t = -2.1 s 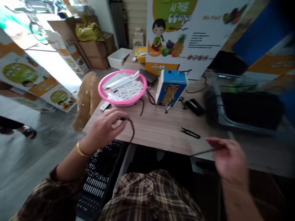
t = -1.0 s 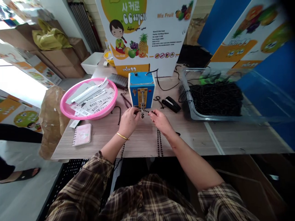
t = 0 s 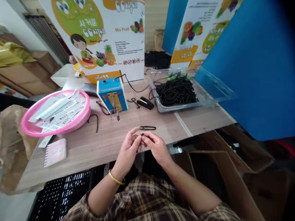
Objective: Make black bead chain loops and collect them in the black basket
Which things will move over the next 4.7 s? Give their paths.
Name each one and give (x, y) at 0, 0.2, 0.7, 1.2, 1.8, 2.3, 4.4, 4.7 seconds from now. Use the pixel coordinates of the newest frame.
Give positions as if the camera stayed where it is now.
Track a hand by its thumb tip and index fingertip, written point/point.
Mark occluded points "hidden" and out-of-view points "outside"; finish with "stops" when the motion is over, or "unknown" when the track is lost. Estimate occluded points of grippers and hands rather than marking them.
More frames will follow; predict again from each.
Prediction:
long black bead chain: (141, 136) (154, 140) (182, 145) (180, 150) (172, 146) (169, 146) (52, 179) (112, 135)
cut length of black bead chain: hidden hidden hidden hidden hidden hidden (134, 157) (117, 151)
left hand: (141, 135)/(140, 128) (154, 141)/(153, 136) (167, 158)/(162, 164) (174, 167)/(172, 164) (161, 155)/(157, 162) (157, 155)/(154, 162) (35, 176)/(42, 173) (105, 133)/(109, 131)
right hand: (142, 138)/(139, 137) (156, 140)/(154, 143) (192, 137)/(188, 141) (196, 139)/(193, 142) (192, 136)/(189, 140) (192, 136)/(189, 140) unknown

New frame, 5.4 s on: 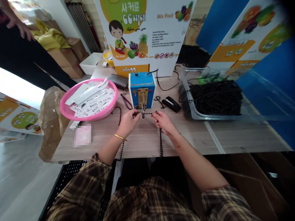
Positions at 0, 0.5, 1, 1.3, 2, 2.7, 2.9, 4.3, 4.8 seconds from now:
long black bead chain: (145, 114) (127, 143) (155, 139) (160, 149) (190, 157) (188, 155) (187, 154) (79, 160) (83, 160)
cut length of black bead chain: (161, 141) (234, 101) hidden hidden hidden hidden hidden hidden hidden
left hand: (140, 114)/(140, 113) (138, 120)/(137, 123) (156, 137)/(157, 135) (161, 147)/(161, 136) (176, 167)/(173, 161) (175, 156)/(167, 157) (172, 154)/(165, 155) (50, 161)/(56, 159) (51, 159)/(55, 159)
right hand: (150, 111)/(152, 116) outside/(280, 24) (177, 133)/(169, 130) (162, 153)/(157, 148) (212, 155)/(205, 154) (228, 154)/(220, 156) (226, 153)/(219, 157) unknown

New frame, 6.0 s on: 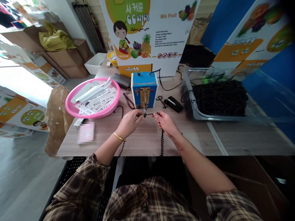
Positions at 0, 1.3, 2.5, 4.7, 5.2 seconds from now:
long black bead chain: (147, 114) (143, 139) (199, 160) (81, 159) (88, 155)
left hand: (142, 117)/(143, 116) (147, 140)/(146, 138) (184, 165)/(178, 166) (49, 161)/(54, 160) (56, 156)/(60, 154)
right hand: (152, 113)/(153, 117) (176, 125)/(171, 124) (229, 158)/(222, 159) unknown

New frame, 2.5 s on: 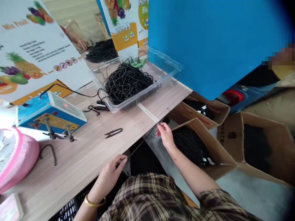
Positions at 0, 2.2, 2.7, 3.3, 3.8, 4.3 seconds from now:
long black bead chain: (141, 143) outside outside (43, 208) (69, 140) (73, 135)
left hand: (126, 159)/(128, 161) outside outside outside (59, 148)/(61, 144) (63, 142)/(65, 139)

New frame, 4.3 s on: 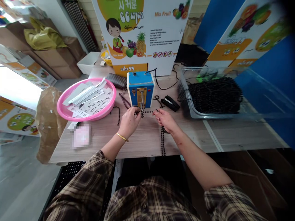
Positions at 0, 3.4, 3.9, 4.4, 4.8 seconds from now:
long black bead chain: (147, 112) outside (47, 202) outside outside
left hand: (139, 113)/(140, 111) outside (12, 209)/(19, 207) outside outside
right hand: (152, 110)/(154, 115) (125, 115)/(117, 123) unknown

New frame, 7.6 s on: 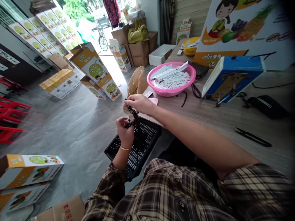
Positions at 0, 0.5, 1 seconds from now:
left hand: (135, 120)/(128, 118) (127, 120)/(129, 121) (120, 121)/(122, 119)
right hand: (125, 102)/(127, 107) (134, 102)/(134, 105) (143, 80)/(143, 84)

